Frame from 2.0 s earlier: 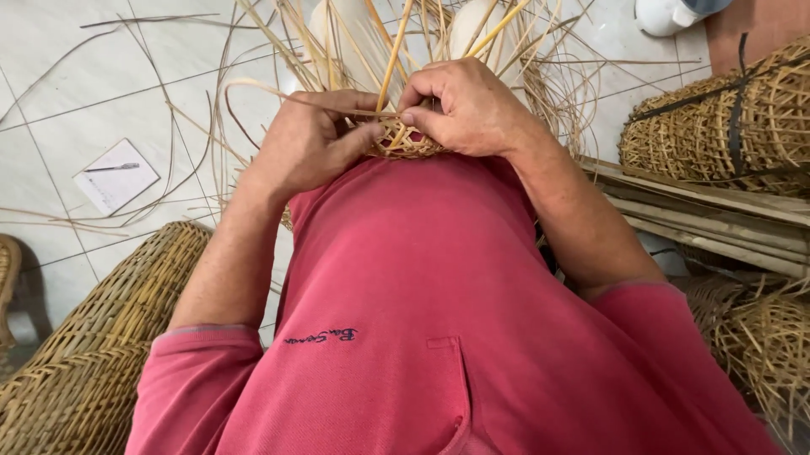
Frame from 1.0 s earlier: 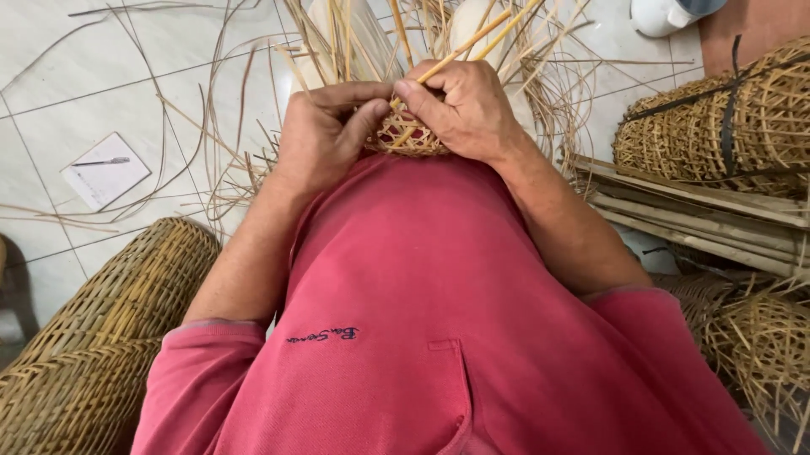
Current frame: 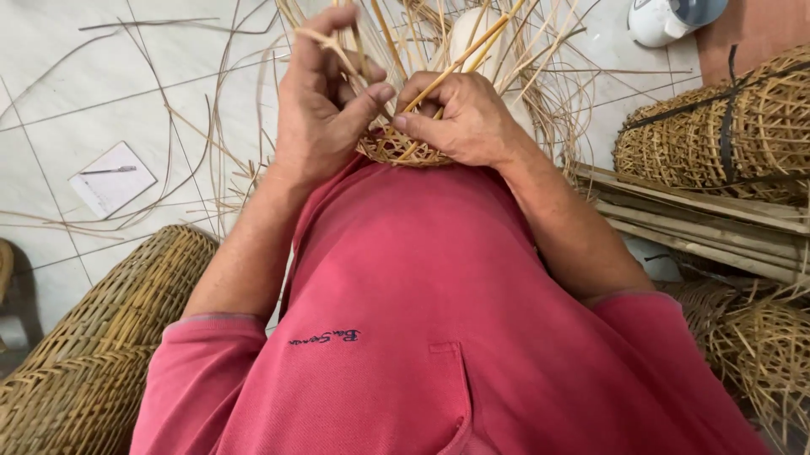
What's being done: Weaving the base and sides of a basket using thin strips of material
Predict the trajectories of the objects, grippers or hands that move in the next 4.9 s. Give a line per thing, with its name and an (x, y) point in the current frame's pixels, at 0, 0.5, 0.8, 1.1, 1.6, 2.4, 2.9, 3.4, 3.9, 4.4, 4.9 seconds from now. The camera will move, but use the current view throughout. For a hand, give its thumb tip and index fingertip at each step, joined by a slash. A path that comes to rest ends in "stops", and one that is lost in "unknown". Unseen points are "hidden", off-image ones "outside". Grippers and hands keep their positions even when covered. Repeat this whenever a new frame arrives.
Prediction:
small unfinished woven basket with long loose strips: (402, 143) (402, 138) (403, 137) (407, 138) (402, 140) (394, 138) (390, 138) (400, 142) (411, 137) stops
left hand: (387, 86)/(351, 11) (295, 99)/(272, 48) (320, 167)/(342, 164) (276, 205)/(275, 252) (354, 136)/(351, 116) (353, 75)/(340, 89) (321, 51)/(321, 42) (379, 97)/(381, 99) (369, 105)/(366, 97) (358, 97)/(362, 88) (371, 92)/(385, 83)
right hand: (399, 127)/(403, 122) (405, 119)/(410, 118) (408, 117)/(413, 117) (412, 119)/(417, 118) (412, 122)/(414, 119) (406, 135)/(405, 126) (406, 135)/(405, 127) (409, 135)/(410, 133) (415, 129)/(413, 119) (439, 108)/(439, 104) (433, 114)/(430, 104)

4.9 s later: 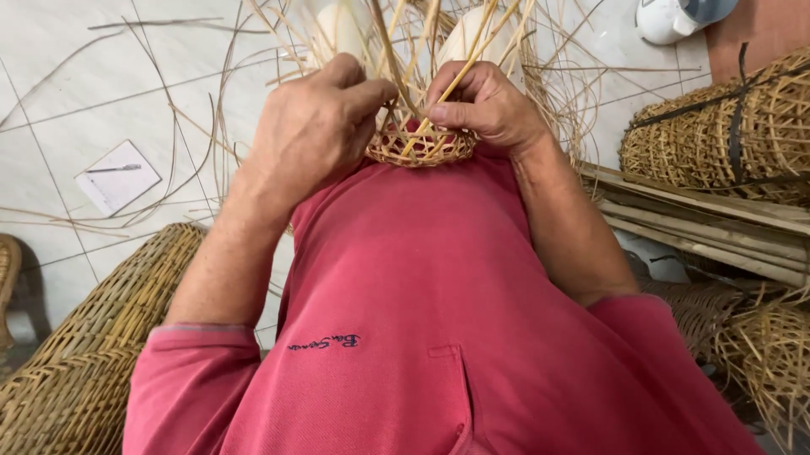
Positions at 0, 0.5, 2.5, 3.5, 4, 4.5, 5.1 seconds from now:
small unfinished woven basket with long loose strips: (418, 139) (415, 143) (430, 114) (417, 129) (419, 133) (421, 134) (409, 141)
left hand: (372, 95)/(386, 86) (382, 128)/(389, 119) (155, 152)/(123, 113) (387, 106)/(385, 100) (394, 115)/(381, 106) (385, 110)/(378, 110) (389, 126)/(385, 116)
right hand: (434, 117)/(432, 107) (428, 128)/(426, 115) (476, 76)/(477, 62) (429, 115)/(427, 95) (426, 112)/(432, 101) (481, 86)/(481, 19) (425, 123)/(421, 124)

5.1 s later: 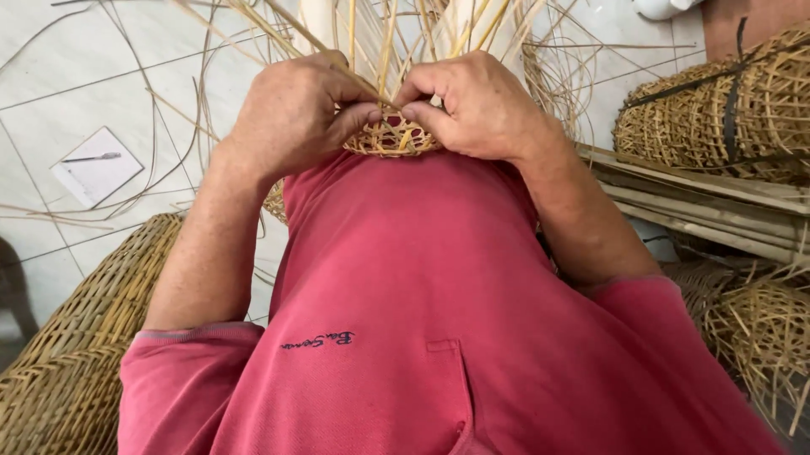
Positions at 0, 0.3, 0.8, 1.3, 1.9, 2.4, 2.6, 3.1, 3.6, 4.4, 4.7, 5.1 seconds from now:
small unfinished woven basket with long loose strips: (395, 131) (405, 129) (409, 133) (412, 130) (409, 131) (414, 134) (412, 132) (416, 129) (421, 124) (414, 129) (415, 133) (404, 121)
left hand: (373, 116)/(369, 106) (384, 109)/(378, 74) (398, 83)/(389, 81) (403, 112)/(381, 85) (388, 116)/(390, 105) (393, 117)/(391, 107) (395, 116)/(396, 96) (394, 117)/(394, 107) (386, 109)/(395, 104) (394, 113)/(402, 104) (404, 110)/(394, 101) (340, 112)/(334, 61)
right hand: (410, 112)/(406, 112) (433, 108)/(415, 103) (424, 114)/(411, 112) (427, 116)/(426, 116) (420, 116)/(424, 115) (416, 116)/(421, 116) (416, 111)/(424, 116) (420, 101)/(415, 111) (415, 79)/(414, 76) (425, 91)/(408, 74) (418, 106)/(416, 102) (428, 104)/(423, 106)

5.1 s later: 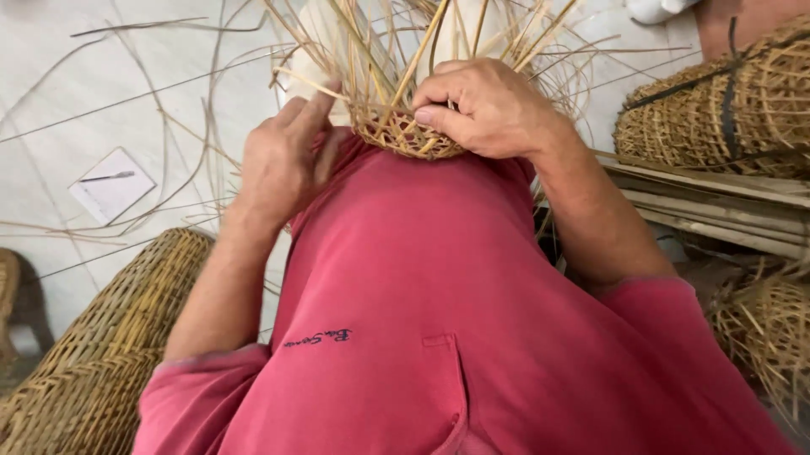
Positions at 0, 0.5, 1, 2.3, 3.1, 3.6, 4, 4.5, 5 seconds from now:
small unfinished woven basket with long loose strips: (402, 131) (400, 141) (399, 143) (406, 136) (431, 141) (424, 143) stops
left hand: (342, 125)/(335, 77) (418, 82)/(389, 72) (369, 84)/(363, 78) (257, 195)/(253, 200) (416, 112)/(420, 112) (386, 126)/(404, 119) (402, 121)/(399, 122) (407, 108)/(402, 79) (406, 119)/(395, 62)
right hand: (425, 114)/(421, 117) (411, 123)/(417, 126) (412, 125)/(414, 133) (430, 127)/(409, 126) (444, 126)/(436, 126) (425, 133)/(424, 128) (429, 114)/(421, 118) (435, 83)/(427, 84) (396, 85)/(404, 64)

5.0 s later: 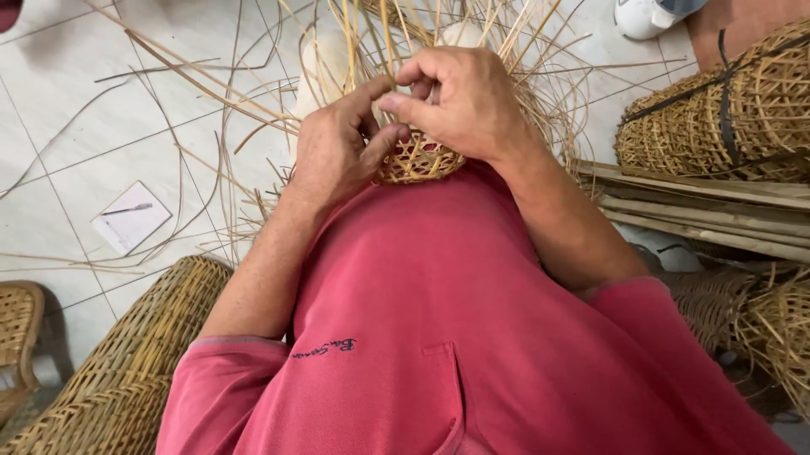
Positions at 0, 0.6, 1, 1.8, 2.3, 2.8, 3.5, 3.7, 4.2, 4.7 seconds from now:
left hand: (402, 134)/(389, 81) (404, 135)/(394, 127) (395, 129)/(402, 111) (401, 150)/(390, 148) (396, 159)/(385, 158) (408, 133)/(397, 127) (396, 115)/(382, 102) (395, 97)/(384, 98) (316, 7)/outside (173, 115)/(172, 75)
right hand: (390, 102)/(397, 83) (391, 98)/(399, 76) (413, 96)/(417, 98) (434, 110)/(403, 106) (431, 144)/(420, 146) (432, 137)/(430, 138) (418, 140)/(420, 144) (412, 141)/(414, 146) (421, 137)/(406, 138) (426, 133)/(412, 133)

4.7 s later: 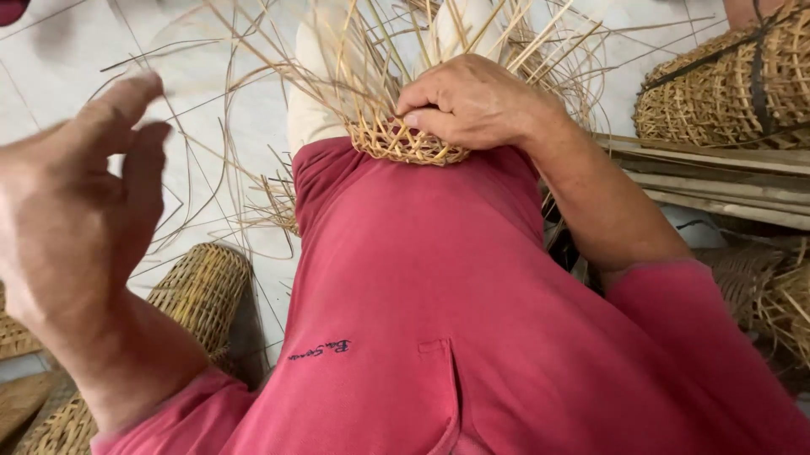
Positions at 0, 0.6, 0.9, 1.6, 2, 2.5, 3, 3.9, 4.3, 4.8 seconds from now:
small unfinished woven basket with long loose strips: (402, 139) (403, 143) (406, 143) (406, 145) (408, 137) (423, 140) (426, 143) (422, 144) (425, 147) (436, 123)
left hand: (148, 115)/(142, 73) (364, 89)/(354, 93) (356, 147)/(349, 148) (244, 101)/(181, 104) (146, 85)/(129, 48) (389, 121)/(404, 101) (396, 129)/(386, 127) (403, 112)/(400, 126) (406, 137)/(399, 138) (384, 114)/(384, 95)
right hand: (418, 116)/(404, 118) (413, 125)/(408, 133) (408, 125)/(402, 129) (420, 128)/(412, 128) (421, 120)/(410, 117) (426, 141)/(423, 134) (430, 133)/(425, 124) (440, 128)/(431, 131) (441, 135)/(434, 138) (473, 87)/(461, 95)

